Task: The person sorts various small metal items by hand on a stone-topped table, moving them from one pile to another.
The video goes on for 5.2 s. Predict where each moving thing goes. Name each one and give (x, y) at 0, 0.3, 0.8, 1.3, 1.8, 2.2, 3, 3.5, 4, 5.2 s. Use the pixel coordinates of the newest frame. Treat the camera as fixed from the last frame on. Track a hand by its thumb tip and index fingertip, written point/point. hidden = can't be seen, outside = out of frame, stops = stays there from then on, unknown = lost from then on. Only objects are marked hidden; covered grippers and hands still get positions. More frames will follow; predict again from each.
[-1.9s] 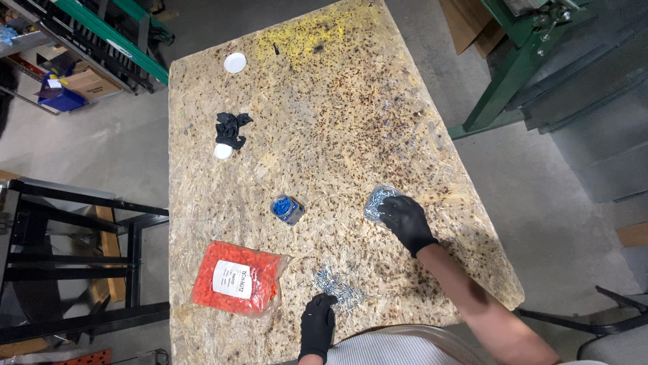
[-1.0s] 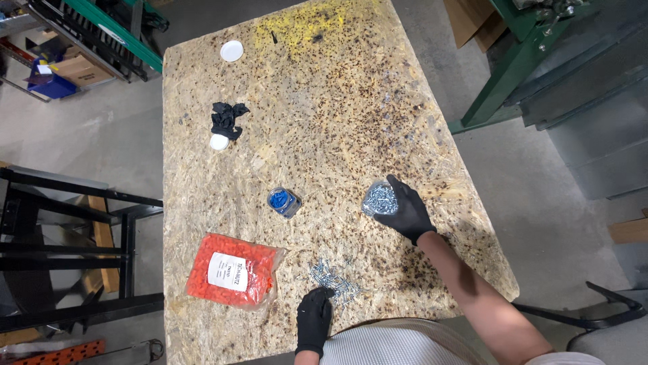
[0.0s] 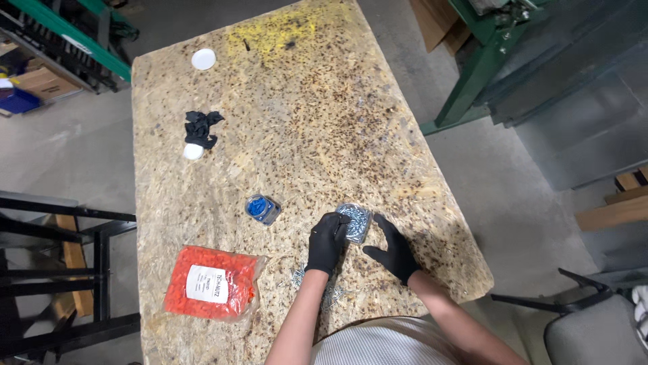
left hand: (344, 224)/(347, 220) (332, 230)/(332, 225) (298, 311)/(292, 294) (288, 301)/(292, 296) (287, 299)/(291, 296) (285, 297)/(290, 299) (281, 292)/(288, 287) (299, 296)/(297, 289) (277, 296)/(274, 281) (330, 224)/(334, 218)
right hand: (364, 250)/(376, 216) (363, 255)/(372, 227) (333, 272)/(326, 258) (333, 256)/(330, 258) (333, 232)/(331, 225) (349, 220)/(347, 212) (313, 251)/(316, 245) (300, 292)/(297, 286) (345, 224)/(341, 218) (360, 282)/(351, 278)

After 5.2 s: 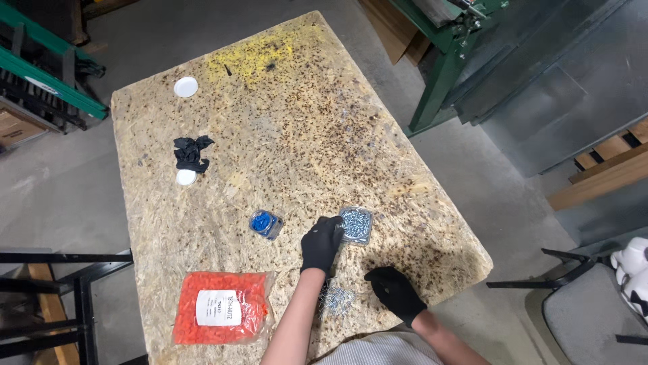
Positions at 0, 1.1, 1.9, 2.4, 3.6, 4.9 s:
left hand: (337, 228)/(340, 222) (320, 336)/(321, 335) (314, 337)/(316, 337) (311, 335)/(315, 340) (309, 318)/(304, 310) (315, 303)/(318, 300)
right hand: (373, 280)/(364, 278) (334, 245)/(334, 248) (316, 259)/(320, 263) (342, 231)/(337, 227) (352, 231)/(345, 231) (365, 287)/(358, 279)

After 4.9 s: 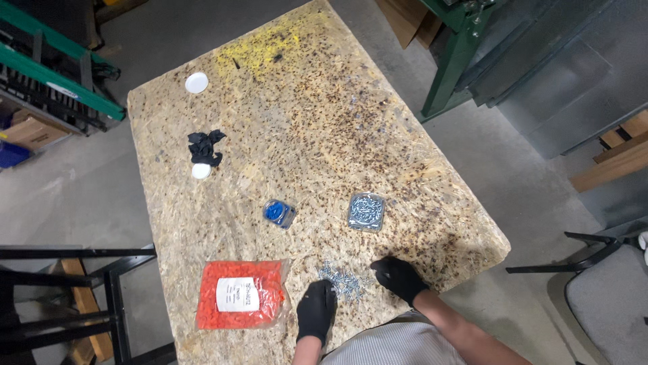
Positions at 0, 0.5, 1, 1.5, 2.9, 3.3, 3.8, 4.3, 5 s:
left hand: (330, 290)/(333, 287) (360, 219)/(360, 216) (332, 292)/(327, 282) (330, 300)/(329, 301) (326, 300)/(326, 289) (329, 303)/(328, 294) (334, 298)/(331, 292) (338, 264)/(337, 262) (342, 247)/(338, 246)
right hand: (380, 273)/(372, 266) (394, 259)/(391, 252) (366, 216)/(362, 209) (361, 285)/(355, 272) (366, 286)/(357, 283) (368, 217)/(361, 216) (370, 283)/(359, 269) (365, 280)/(372, 278) (374, 222)/(373, 219)

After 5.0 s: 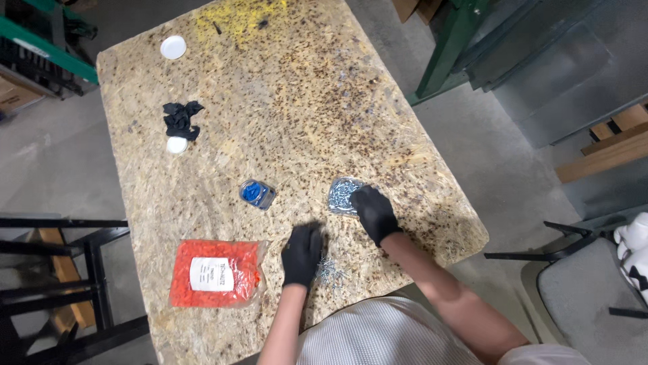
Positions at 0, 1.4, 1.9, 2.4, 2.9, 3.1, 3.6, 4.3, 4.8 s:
left hand: (319, 232)/(316, 231) (303, 302)/(307, 292) (302, 299)/(308, 292) (302, 298)/(306, 291) (301, 297)/(305, 288) (302, 296)/(306, 288) (305, 294)/(306, 289) (307, 270)/(306, 266) (320, 230)/(319, 225)
right hand: (355, 207)/(354, 203) (333, 202)/(338, 203) (321, 218)/(326, 227) (320, 276)/(319, 271) (312, 274)/(317, 268) (311, 267)/(315, 265) (341, 201)/(335, 203) (329, 268)/(330, 267) (341, 257)/(341, 255)

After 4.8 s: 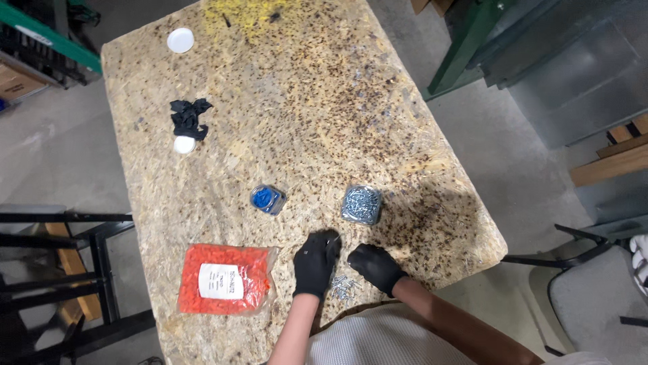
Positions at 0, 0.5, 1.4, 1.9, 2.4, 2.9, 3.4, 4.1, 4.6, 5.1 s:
left hand: (334, 243)/(332, 235) (357, 208)/(351, 208) (321, 255)/(318, 248) (318, 297)/(317, 287) (315, 299)/(314, 288) (313, 284)/(309, 274) (312, 272)/(313, 266) (311, 273)/(310, 264) (313, 277)/(311, 271) (315, 279)/(311, 271)
right hand: (353, 267)/(354, 265) (377, 241)/(377, 237) (361, 222)/(363, 222) (343, 278)/(333, 268) (345, 273)/(339, 268) (344, 276)/(336, 269) (330, 269)/(326, 258) (317, 253)/(326, 260) (365, 198)/(370, 211) (356, 209)/(348, 202)

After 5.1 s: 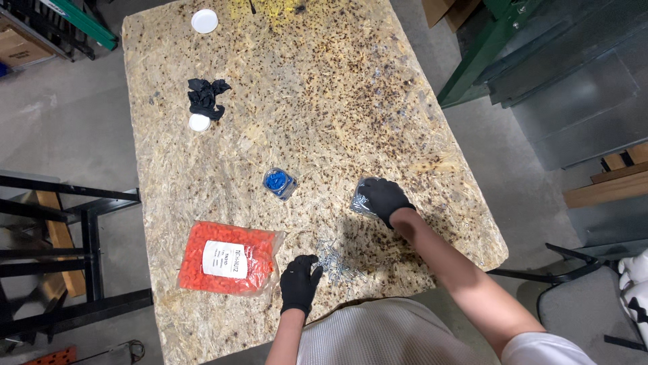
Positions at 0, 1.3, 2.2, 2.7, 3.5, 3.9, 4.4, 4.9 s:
left hand: (320, 268)/(317, 260) (319, 261)/(324, 257) (316, 279)/(314, 269) (315, 272)/(313, 264) (324, 265)/(324, 260) (332, 273)/(331, 264) (322, 276)/(322, 274) (319, 274)/(316, 264)
right hand: (368, 202)/(360, 195) (339, 257)/(336, 249) (374, 197)/(373, 192) (380, 195)/(375, 190) (342, 267)/(338, 250) (348, 265)/(345, 266) (383, 197)/(380, 199) (376, 197)/(374, 195)

